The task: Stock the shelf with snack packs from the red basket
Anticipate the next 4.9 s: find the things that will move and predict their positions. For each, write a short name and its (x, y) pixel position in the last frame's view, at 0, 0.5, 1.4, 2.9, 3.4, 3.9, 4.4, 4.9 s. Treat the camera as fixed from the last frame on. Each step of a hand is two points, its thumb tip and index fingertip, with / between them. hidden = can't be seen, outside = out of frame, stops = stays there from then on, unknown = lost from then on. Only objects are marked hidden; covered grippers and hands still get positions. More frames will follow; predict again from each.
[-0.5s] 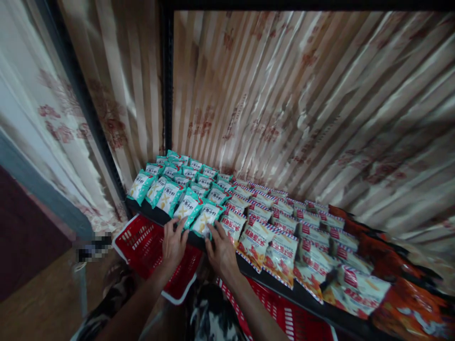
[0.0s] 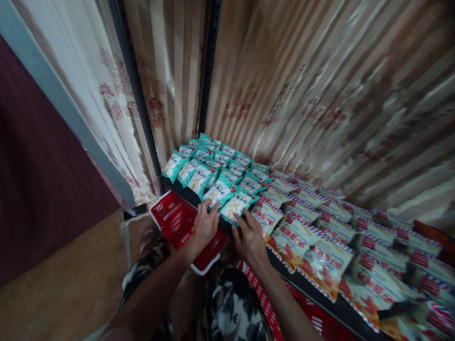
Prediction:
left hand: (217, 215)/(220, 204) (215, 216)/(219, 204) (246, 254)/(253, 245) (233, 211)/(228, 202) (231, 216)/(229, 206) (259, 248)/(261, 234) (329, 329)/(320, 299) outside
right hand: (234, 226)/(232, 215) (234, 230)/(233, 218) (262, 264)/(257, 247) (302, 292)/(288, 272) (295, 289)/(282, 271) (314, 309)/(299, 287) outside outside

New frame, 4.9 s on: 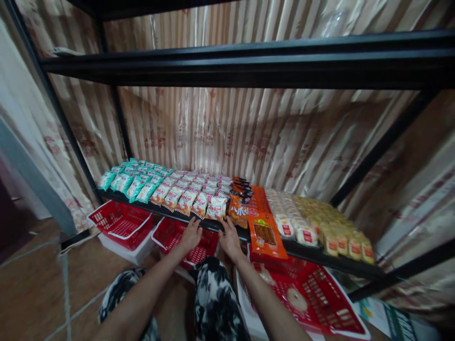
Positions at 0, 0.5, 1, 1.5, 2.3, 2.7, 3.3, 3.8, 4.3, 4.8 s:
left hand: (199, 229)/(199, 221) (208, 221)/(210, 212) (211, 214)/(212, 204) (213, 214)/(214, 202) (203, 208)/(204, 199) (203, 209)/(202, 199) (205, 210)/(202, 199) (205, 210)/(201, 199) (207, 213)/(210, 204) (210, 218)/(213, 208)
right hand: (222, 232)/(218, 220) (227, 230)/(224, 218) (219, 220)/(218, 208) (220, 218)/(218, 205) (216, 216)/(217, 205) (212, 213)/(221, 202) stops

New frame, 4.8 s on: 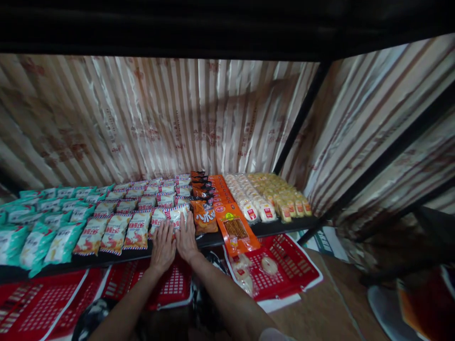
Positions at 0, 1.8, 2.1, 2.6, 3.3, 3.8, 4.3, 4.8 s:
left hand: (173, 239)/(174, 223) (169, 261)/(184, 249) unknown
right hand: (177, 230)/(182, 214) (176, 227)/(177, 212) (168, 230)/(166, 214) (146, 239)/(143, 223) (124, 241)/(123, 228) (123, 236)/(123, 224) (134, 243)/(136, 231) (149, 240)/(144, 227)

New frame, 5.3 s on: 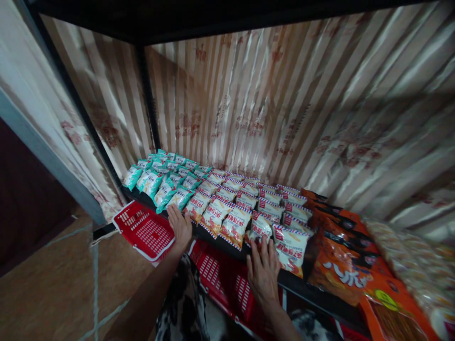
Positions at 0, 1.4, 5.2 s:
left hand: (185, 213)/(173, 206) (259, 263)/(269, 250) unknown
right hand: (251, 256)/(255, 241) (286, 280)/(289, 260) outside

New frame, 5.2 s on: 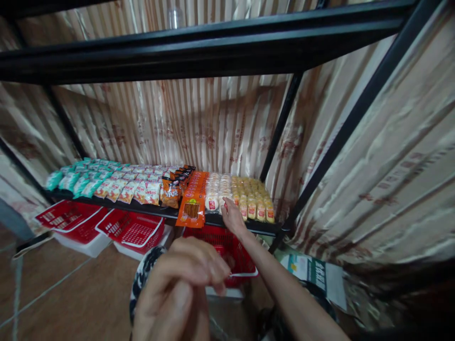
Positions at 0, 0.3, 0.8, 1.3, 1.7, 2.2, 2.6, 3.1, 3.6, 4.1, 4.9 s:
left hand: (197, 277)/(213, 273) (201, 237)/(208, 233) (181, 211)/(182, 202) (177, 204)/(174, 191) (178, 203)/(174, 191) (178, 204)/(174, 191) (195, 212)/(200, 204) (212, 216)/(217, 207) (215, 217)/(218, 206) (227, 221)/(234, 212) (239, 227)/(245, 218)
right hand: (224, 206)/(222, 198) (215, 200)/(212, 194) (203, 202)/(200, 197) (185, 187)/(185, 185) (181, 185)/(180, 184) (197, 190)/(196, 186) (220, 214)/(220, 205) (224, 219)/(223, 210) (224, 220)/(222, 210) (241, 222)/(237, 213) (249, 226)/(245, 217)

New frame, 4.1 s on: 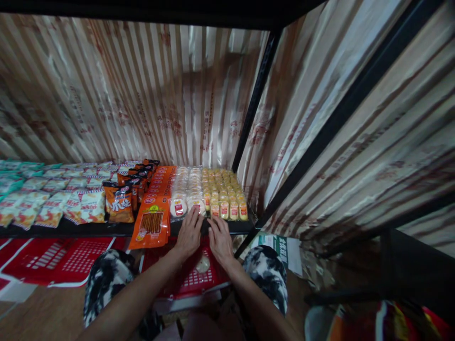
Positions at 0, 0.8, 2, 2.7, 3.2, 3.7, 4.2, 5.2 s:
left hand: (196, 230)/(203, 217) (210, 233)/(216, 220) (216, 217)/(212, 205) (208, 215)/(205, 204) (204, 213)/(202, 206) (203, 212)/(202, 205) (206, 212)/(205, 204) (208, 212)/(207, 203)
right hand: (211, 230)/(207, 219) (221, 231)/(216, 220) (223, 228)/(220, 214) (222, 225)/(221, 210) (219, 225)/(217, 209) (220, 224)/(217, 210) (227, 214)/(224, 202) (225, 210)/(229, 199)

